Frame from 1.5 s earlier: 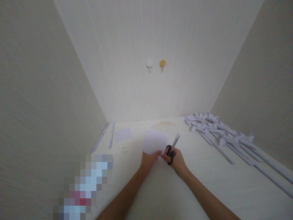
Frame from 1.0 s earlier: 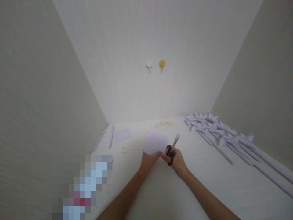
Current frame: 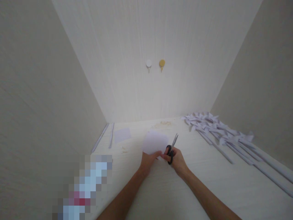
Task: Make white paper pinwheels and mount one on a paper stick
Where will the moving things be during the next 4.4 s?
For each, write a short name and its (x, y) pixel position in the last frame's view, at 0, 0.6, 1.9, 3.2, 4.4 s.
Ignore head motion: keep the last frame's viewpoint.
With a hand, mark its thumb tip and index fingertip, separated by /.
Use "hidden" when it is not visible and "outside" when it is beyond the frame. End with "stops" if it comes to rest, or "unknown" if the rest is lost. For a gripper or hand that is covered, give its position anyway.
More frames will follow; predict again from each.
white paper square: (156, 143) (152, 141) (141, 139) (141, 139) (141, 141)
black-handled scissors: (171, 150) (172, 150) (162, 163) (162, 163) (168, 153)
left hand: (161, 151)/(157, 146) (158, 148)/(155, 147) (148, 142)/(148, 143) (148, 142)/(148, 143) (148, 145)/(148, 145)
right hand: (161, 155)/(167, 155) (160, 154)/(166, 154) (156, 164)/(168, 177) (156, 165)/(168, 177) (163, 157)/(164, 162)

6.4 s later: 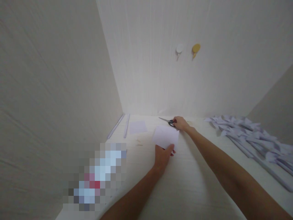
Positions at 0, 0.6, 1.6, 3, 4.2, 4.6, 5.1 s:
white paper square: (166, 137) (167, 137) (169, 138) (173, 138) (172, 136) stops
left hand: (173, 144)/(175, 148) (175, 144)/(173, 143) (176, 145)/(173, 147) (181, 149)/(178, 150) (180, 148)/(178, 147) (178, 146)/(176, 144) (178, 146)/(175, 147)
right hand: (171, 120)/(171, 118) (182, 144)/(180, 152) (177, 154)/(177, 154) (177, 154)/(179, 158) (179, 151)/(180, 158) (177, 156)/(176, 156) (177, 157)/(177, 158)

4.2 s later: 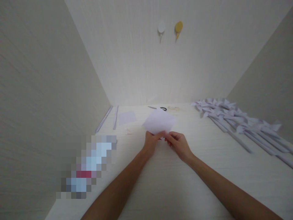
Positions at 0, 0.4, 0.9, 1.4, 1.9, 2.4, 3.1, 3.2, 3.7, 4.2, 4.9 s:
white paper square: (158, 122) (157, 122) (158, 122) (160, 122) (163, 124) (161, 123) (163, 127) (163, 127) (166, 124) (161, 123) (160, 123)
left hand: (166, 132)/(164, 131) (164, 130)/(162, 129) (164, 130)/(162, 132) (166, 131)/(163, 132) (167, 134)/(164, 134) (159, 125)/(156, 127) (158, 126)/(159, 129) (157, 126)/(158, 129) (168, 134)/(167, 134) (166, 132)/(165, 132) (165, 131)/(164, 132)
right hand: (165, 134)/(166, 140) (163, 139)/(163, 139) (163, 140)/(164, 141) (162, 137)/(164, 142) (163, 139)/(168, 144) (163, 137)/(168, 141) (173, 130)/(177, 135) (174, 130)/(178, 135) (181, 124)/(181, 130) (168, 131)/(170, 140) (168, 132)/(168, 140)

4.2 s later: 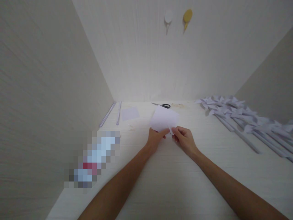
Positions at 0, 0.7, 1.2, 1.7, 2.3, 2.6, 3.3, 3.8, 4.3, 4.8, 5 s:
left hand: (170, 129)/(168, 129) (169, 128)/(168, 129) (168, 127)/(166, 126) (168, 127)/(166, 126) (167, 127)/(165, 125) (167, 126)/(165, 125) (169, 129)/(167, 129) (169, 127)/(164, 131) (164, 126)/(163, 128) (171, 130)/(167, 130) (170, 129)/(166, 130)
right hand: (172, 128)/(174, 137) (171, 129)/(171, 137) (171, 130)/(171, 136) (168, 133)/(170, 139) (168, 136)/(169, 137) (169, 136)/(169, 136) (167, 135)/(171, 140) (167, 134)/(167, 138) (176, 125)/(178, 129) (172, 128)/(176, 135) (171, 128)/(174, 136)

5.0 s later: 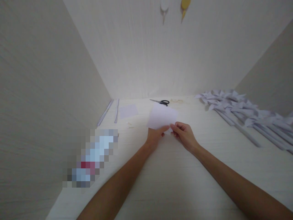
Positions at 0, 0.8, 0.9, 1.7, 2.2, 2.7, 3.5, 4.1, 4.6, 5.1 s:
white paper square: (163, 119) (162, 120) (162, 120) (159, 118) (159, 117) (162, 117) (160, 119) (166, 121) (168, 124) (168, 123)
left hand: (169, 126)/(165, 126) (169, 125)/(166, 125) (169, 125)/(166, 125) (166, 123)/(164, 123) (166, 123)/(163, 123) (168, 125)/(165, 123) (161, 120)/(158, 117) (166, 123)/(164, 123) (168, 125)/(167, 125) (168, 125)/(168, 125)
right hand: (170, 125)/(173, 132) (170, 126)/(172, 133) (170, 127)/(172, 133) (168, 132)/(169, 131) (167, 133)/(169, 133) (167, 132)/(172, 135) (169, 131)/(169, 128) (169, 127)/(170, 129) stops

